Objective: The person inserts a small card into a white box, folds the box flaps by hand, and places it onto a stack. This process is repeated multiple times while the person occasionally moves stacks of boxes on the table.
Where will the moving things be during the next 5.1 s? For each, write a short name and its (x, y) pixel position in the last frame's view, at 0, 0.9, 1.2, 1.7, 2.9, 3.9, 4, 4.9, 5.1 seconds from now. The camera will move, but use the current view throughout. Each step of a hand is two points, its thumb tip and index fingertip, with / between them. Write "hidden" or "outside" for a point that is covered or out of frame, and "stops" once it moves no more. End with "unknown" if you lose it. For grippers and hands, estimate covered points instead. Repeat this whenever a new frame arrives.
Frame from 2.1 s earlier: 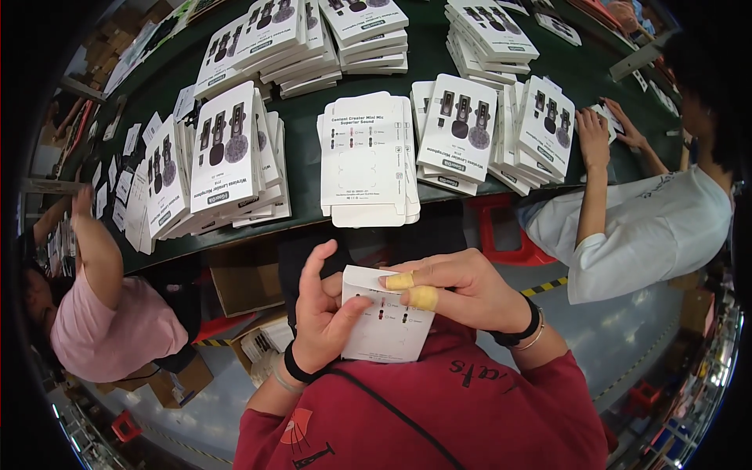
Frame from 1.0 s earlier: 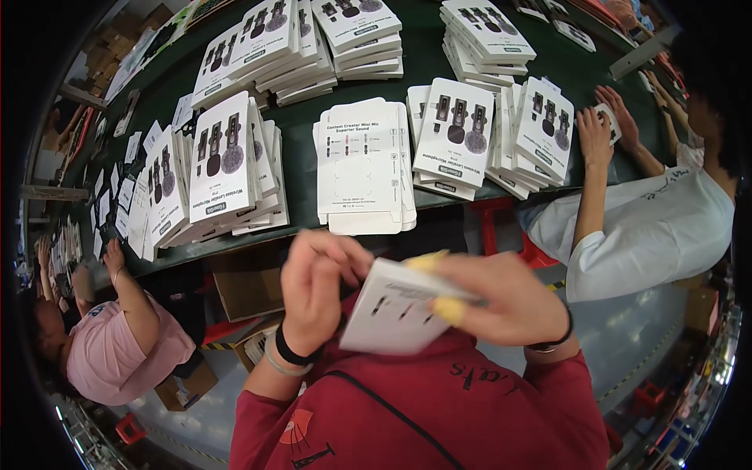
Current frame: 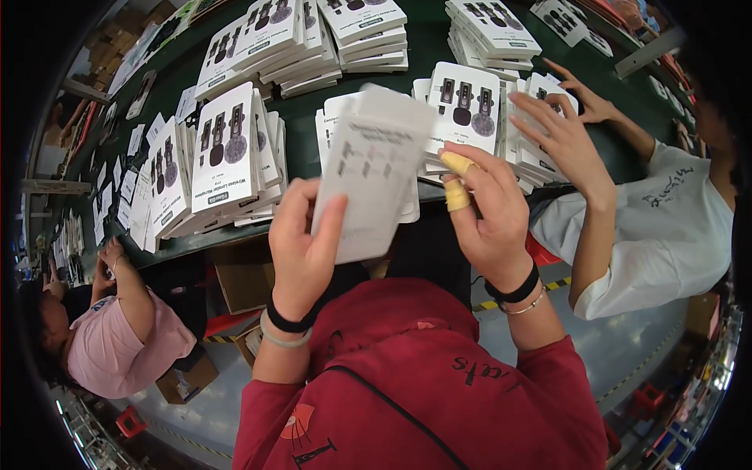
white microphone box: (370, 174) (366, 296) (370, 288) (381, 308) (381, 317) (561, 119) (541, 131) stops
white microphone box: hidden (364, 154) (364, 154) (364, 154) (364, 154) (364, 154) (364, 154) (382, 219) (381, 232)
left hand: (337, 204)/(332, 193) (367, 325)/(381, 275) (347, 288)/(330, 243) (358, 298)/(336, 248) (364, 266)/(355, 264) (353, 178)/(319, 144) (352, 175)/(314, 145) (348, 255)/(343, 249) (349, 267)/(344, 262)
right hand: (448, 186)/(449, 157) (400, 294)/(404, 268) (412, 273)/(405, 241) (405, 281)/(381, 261) (400, 281)/(396, 271) (565, 171)/(582, 149) (548, 169)/(560, 146) (394, 245)/(399, 198) (404, 223)/(420, 183)

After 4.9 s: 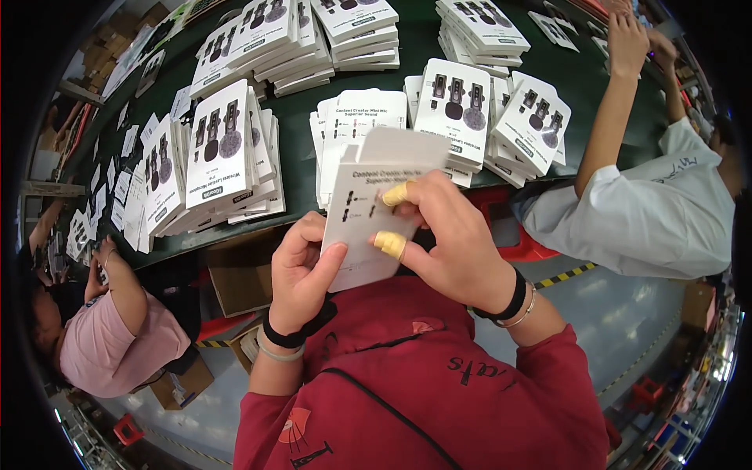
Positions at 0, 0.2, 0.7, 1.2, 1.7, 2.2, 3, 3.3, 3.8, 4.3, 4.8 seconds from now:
white microphone box: (376, 209) (375, 222) (366, 271) (356, 290) (363, 289) (377, 301) (373, 311) (374, 313) (384, 313) (383, 308) (488, 146)
left hand: (342, 246)/(338, 240) (343, 259)/(339, 253) (354, 340)/(391, 271) (354, 332)/(373, 280) (334, 283)/(324, 240) (346, 291)/(330, 251) (355, 271)/(358, 265) (358, 275)/(347, 277) (373, 277)/(355, 282) (347, 264)/(336, 272) (319, 214)/(307, 182)
right hand: (388, 234)/(393, 186) (398, 212)/(413, 171) (384, 269)/(397, 249) (392, 283)/(396, 261) (404, 268)/(395, 234) (396, 269)/(371, 247) (400, 283)/(382, 276) (398, 278)/(377, 255) (410, 310)/(389, 259) (410, 289)/(412, 284) (530, 187)/(539, 153)

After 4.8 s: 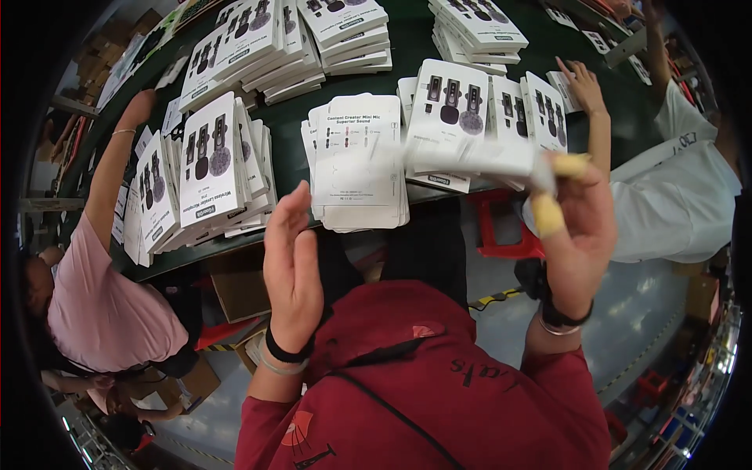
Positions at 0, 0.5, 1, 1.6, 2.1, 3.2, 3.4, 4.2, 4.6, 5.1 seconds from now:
white microphone box: (482, 162) (442, 98) stops
white microphone box: (361, 159) (355, 158) (338, 159) (358, 233) (360, 286) (363, 312) (371, 320) (368, 340) (370, 339) (379, 335)
left hand: (309, 234)/(297, 200) (344, 185)/(300, 161) (312, 185)/(305, 173) (321, 282)/(316, 261) (343, 351)/(370, 282) (326, 303)/(313, 260) (335, 315)/(321, 274) (332, 302)/(335, 284) (342, 294)/(332, 295) (342, 290)/(335, 292)
right hand: (528, 201)/(538, 164) (470, 158)/(465, 137) (473, 186)/(465, 166) (380, 234)/(386, 183) (381, 281)/(387, 252) (412, 281)/(397, 248) (407, 275)/(377, 257) (388, 313)/(366, 294) (389, 299)/(361, 285) (410, 326)/(384, 288)

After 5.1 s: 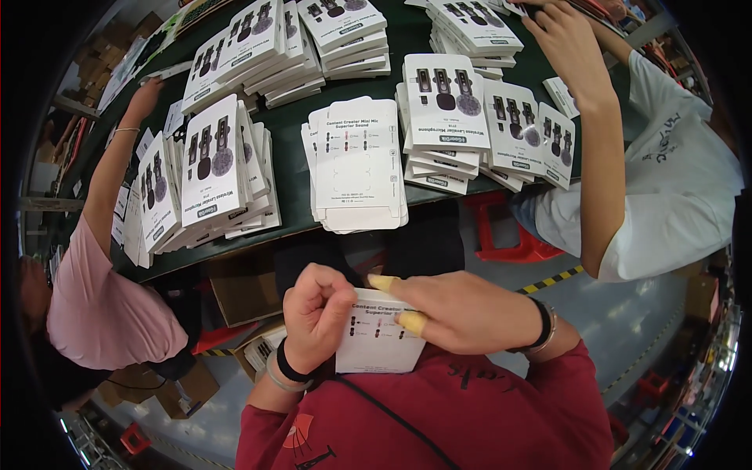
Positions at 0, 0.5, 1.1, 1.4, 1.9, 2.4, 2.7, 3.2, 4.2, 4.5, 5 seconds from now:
white microphone box: (381, 331) (427, 248) (526, 134) (514, 122) (513, 115) stops
white microphone box: (358, 163) (358, 163) (350, 159) (339, 157) (377, 208) (374, 270) (356, 309) (362, 309) (367, 313) (364, 320) (352, 343)
left hand: (345, 288)/(337, 290) (330, 206)/(304, 180) (334, 180)/(304, 168) (312, 177)/(306, 168) (328, 247)/(327, 230) (357, 305)/(355, 267) (366, 354)/(400, 289) (363, 355)/(390, 304) (353, 309)/(336, 261) (360, 313)/(349, 273) (357, 315)/(335, 264)
right hand: (411, 323)/(385, 287) (484, 283)/(494, 260) (532, 187)/(540, 169) (521, 171)/(524, 152) (460, 210)/(460, 186) (405, 254)/(414, 235) (390, 290)/(393, 267) (403, 297)/(406, 280) (416, 260)/(391, 242) (408, 277)/(392, 252) (395, 306)/(379, 291)

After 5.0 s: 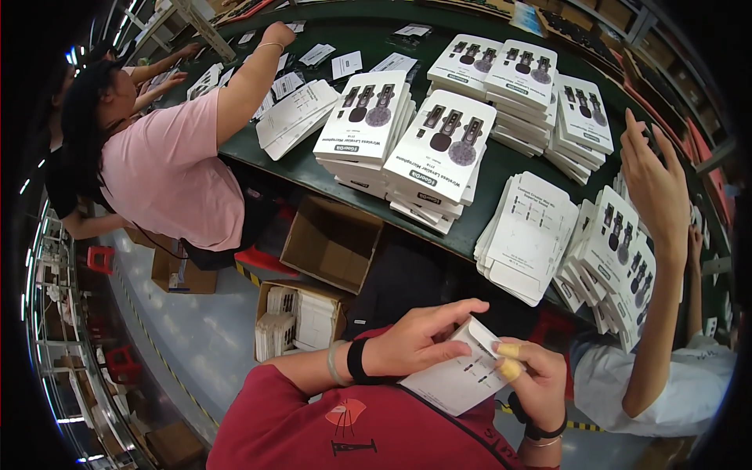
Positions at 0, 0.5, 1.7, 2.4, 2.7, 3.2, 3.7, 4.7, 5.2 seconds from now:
white microphone box: (461, 369) (466, 376) (507, 409) (640, 282) stops
white microphone box: (530, 236) (530, 236) (530, 236) (524, 231) (526, 226) (533, 291) (489, 335) (486, 343) (499, 348)
left hand: (469, 349)/(484, 301) (499, 335)/(496, 330) (495, 325)/(499, 314) (508, 242)/(487, 208) (509, 224)/(493, 200) (484, 283)/(483, 269) (452, 359)/(496, 333) (464, 336)/(477, 308) (469, 331)/(479, 291)
right hand: (504, 361)/(498, 343) (514, 359)/(505, 347) (524, 418)/(518, 385) (620, 324)/(631, 306) (609, 331)/(623, 312) (561, 309)/(576, 291) (511, 334)/(525, 323) (518, 349)/(524, 331) (540, 333)/(526, 304)

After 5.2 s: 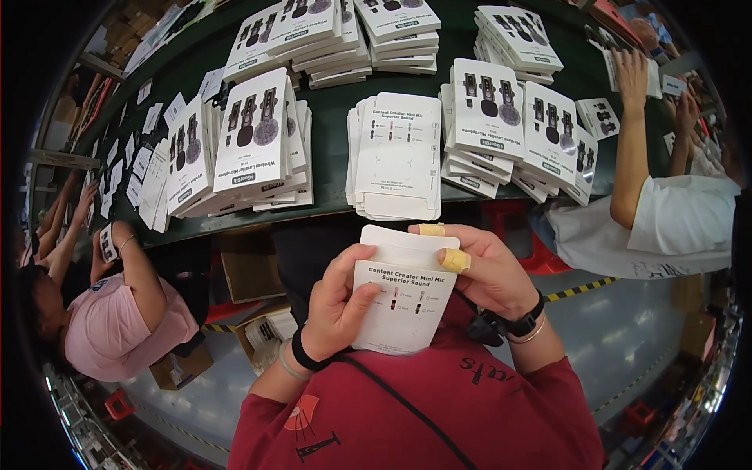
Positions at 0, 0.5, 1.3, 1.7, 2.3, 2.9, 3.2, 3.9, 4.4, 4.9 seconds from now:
white microphone box: (402, 291) (403, 308) (405, 315) (462, 283) (557, 124) stops
white microphone box: (399, 155) (399, 155) (399, 155) (399, 155) (395, 153) (419, 191) (394, 241) (391, 289) (399, 289) (401, 304)
left hand: (373, 286)/(362, 243) (379, 282)/(367, 237) (383, 266)/(374, 271) (391, 240)/(388, 226) (383, 171)/(347, 150) (372, 231)/(367, 215) (373, 293)/(383, 243) (383, 334)/(410, 281) (373, 281)/(365, 238) (380, 292)/(364, 241)
right hand: (443, 252)/(415, 229) (433, 290)/(411, 267) (429, 288)/(410, 259) (509, 296)/(500, 247) (564, 176)/(563, 152) (469, 195)/(473, 167) (426, 240)/(434, 212) (430, 281)/(432, 266) (443, 271)/(437, 243) (431, 279)/(410, 252)

